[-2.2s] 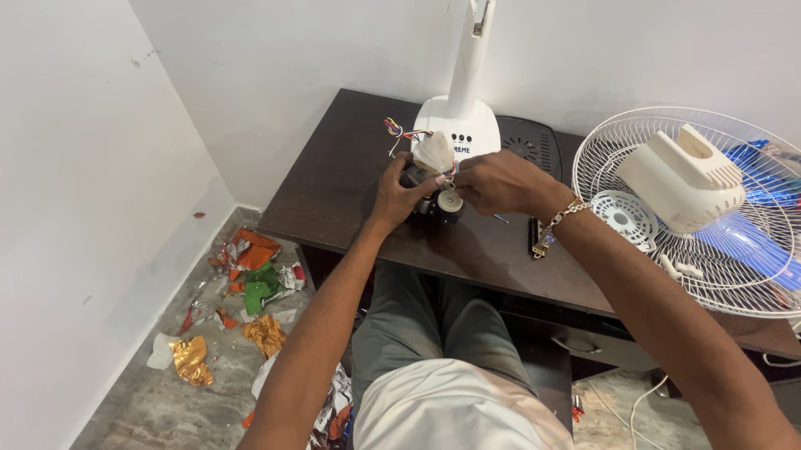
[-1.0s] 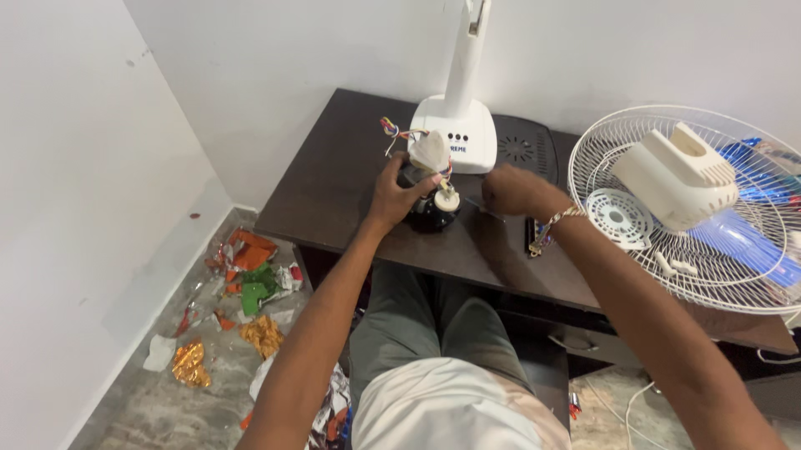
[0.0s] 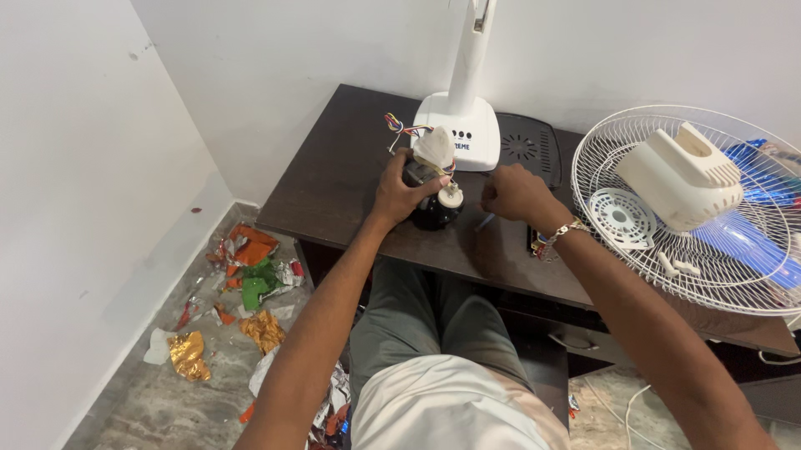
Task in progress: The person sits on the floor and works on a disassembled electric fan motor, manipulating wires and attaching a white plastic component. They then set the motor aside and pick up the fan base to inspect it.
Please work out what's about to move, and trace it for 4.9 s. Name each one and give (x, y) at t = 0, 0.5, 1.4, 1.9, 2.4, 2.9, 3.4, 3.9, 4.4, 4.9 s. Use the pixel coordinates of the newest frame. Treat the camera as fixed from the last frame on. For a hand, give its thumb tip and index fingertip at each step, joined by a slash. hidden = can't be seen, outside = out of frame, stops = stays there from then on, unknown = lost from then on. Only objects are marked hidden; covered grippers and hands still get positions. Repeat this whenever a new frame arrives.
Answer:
small thin blue screwdriver: (486, 220) (487, 220) (480, 164) (460, 168) (458, 170) (458, 173) (457, 173) (458, 167) (465, 155) (462, 157)
right hand: (486, 210)/(493, 204) (488, 228)/(499, 215) (486, 176)/(478, 157) (469, 164)/(463, 162) (465, 162)/(460, 161) (463, 159)/(459, 160) (467, 157)/(461, 159) (459, 160)/(460, 149) (462, 156)/(465, 149) (468, 158)/(462, 141)

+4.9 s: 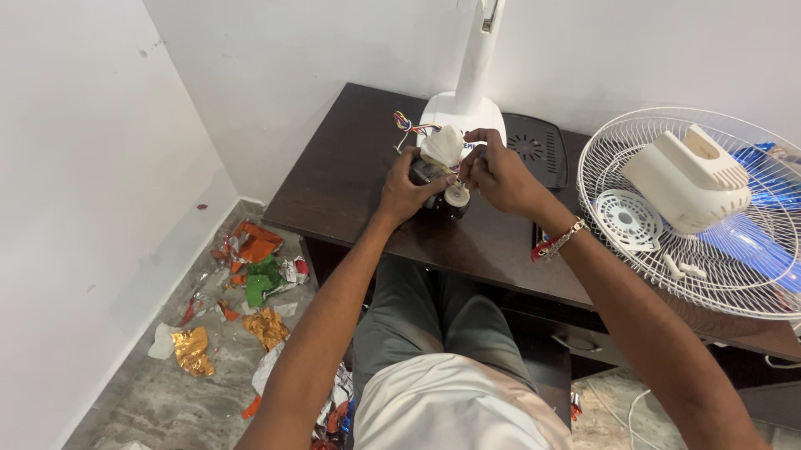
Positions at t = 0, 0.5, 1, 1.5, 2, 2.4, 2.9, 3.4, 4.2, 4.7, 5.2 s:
small thin blue screwdriver: (469, 156) (472, 156) (465, 166) (462, 166) (464, 163) (463, 161) (464, 162) (464, 163) (469, 173) stops
right hand: (475, 157)/(469, 140) (471, 161)/(473, 155) (472, 159)/(460, 160) (467, 162)/(457, 157) (470, 152)/(463, 147) (465, 150)/(466, 147) (471, 153)/(476, 142) (473, 154)/(469, 148) (475, 168)/(465, 164) (474, 166)/(467, 159) (468, 164)/(468, 158)

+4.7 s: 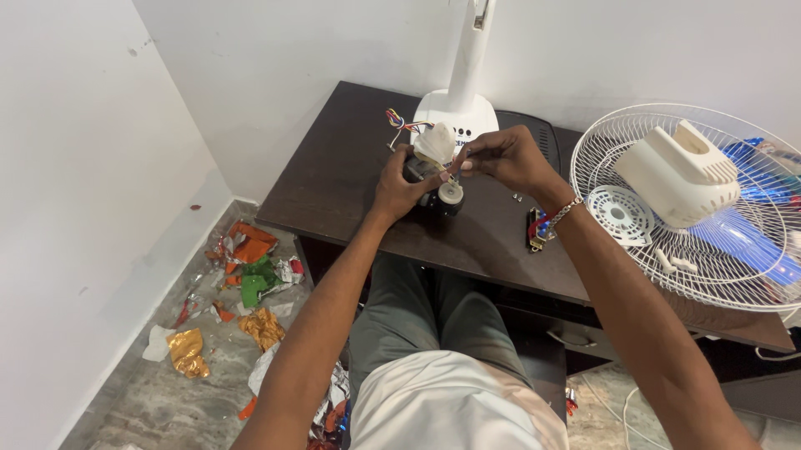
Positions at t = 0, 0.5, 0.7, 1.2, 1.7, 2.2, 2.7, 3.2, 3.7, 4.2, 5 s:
left hand: (447, 179)/(420, 156) (445, 179)/(421, 158) (446, 179)/(420, 158) (446, 177)/(416, 152) (446, 178)/(418, 153) (446, 176)/(420, 155) (450, 179)/(422, 144) stops
right hand: (467, 163)/(459, 155) (461, 161)/(460, 155) (458, 161)/(465, 157) (449, 152)/(472, 162) (466, 141)/(460, 139) (467, 148)/(469, 143) (489, 161)/(488, 159) (491, 170)/(488, 165) (485, 166)/(490, 164) (470, 169)/(490, 167) (465, 170)/(480, 176)

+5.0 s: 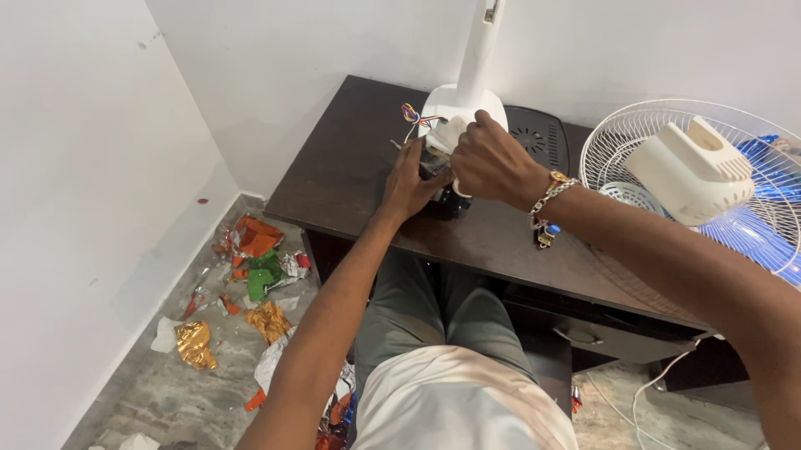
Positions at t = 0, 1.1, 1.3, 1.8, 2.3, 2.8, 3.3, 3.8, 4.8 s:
left hand: (458, 171)/(431, 135) (458, 175)/(433, 139) (457, 175)/(432, 140) (457, 176)/(432, 141) (457, 176)/(436, 142) (457, 178)/(438, 147) stops
right hand: (473, 168)/(488, 174) (481, 173)/(482, 168) (482, 174)/(476, 168) (485, 171)/(472, 168) (489, 161)/(471, 158) (484, 171)/(473, 165) (475, 178)/(485, 177) (477, 183)/(488, 179) (483, 178)/(471, 176)

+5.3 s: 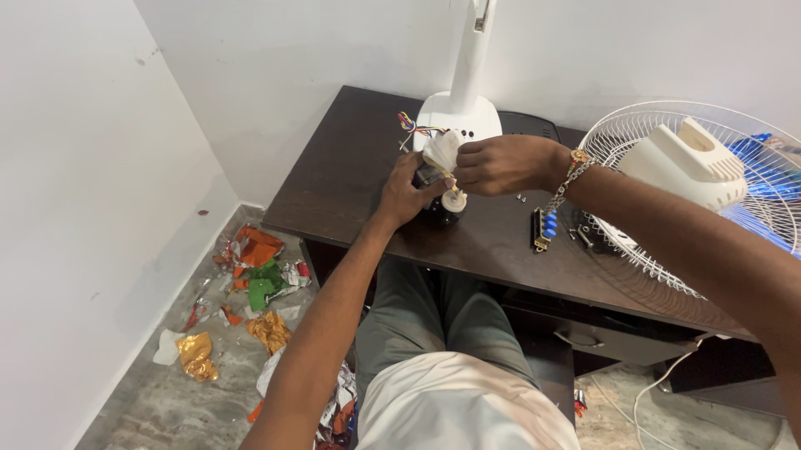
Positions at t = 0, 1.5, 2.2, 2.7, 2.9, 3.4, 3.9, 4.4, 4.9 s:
right hand: (476, 181)/(478, 177) (470, 167)/(463, 158) (468, 173)/(466, 167) (468, 171)/(464, 164) (471, 176)/(469, 169) (466, 171)/(467, 170) (466, 167)/(479, 172) (466, 165)/(458, 163) (463, 162)/(457, 164)

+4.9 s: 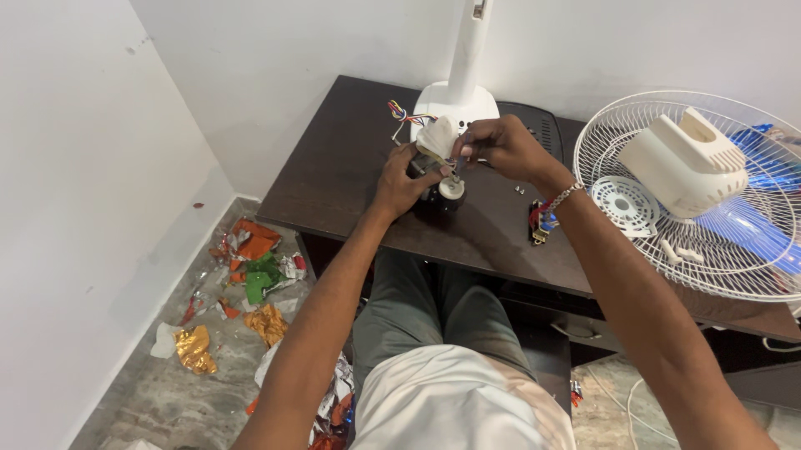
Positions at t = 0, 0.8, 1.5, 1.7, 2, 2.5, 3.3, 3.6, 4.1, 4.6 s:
right hand: (462, 153)/(456, 155) (462, 158)/(474, 157) (463, 159)/(478, 162) (465, 158)/(473, 160) (463, 161)/(473, 160) (469, 160)/(472, 156) (469, 163)/(476, 159) (465, 164)/(479, 159) (462, 155)/(479, 164) (480, 149)/(485, 149)

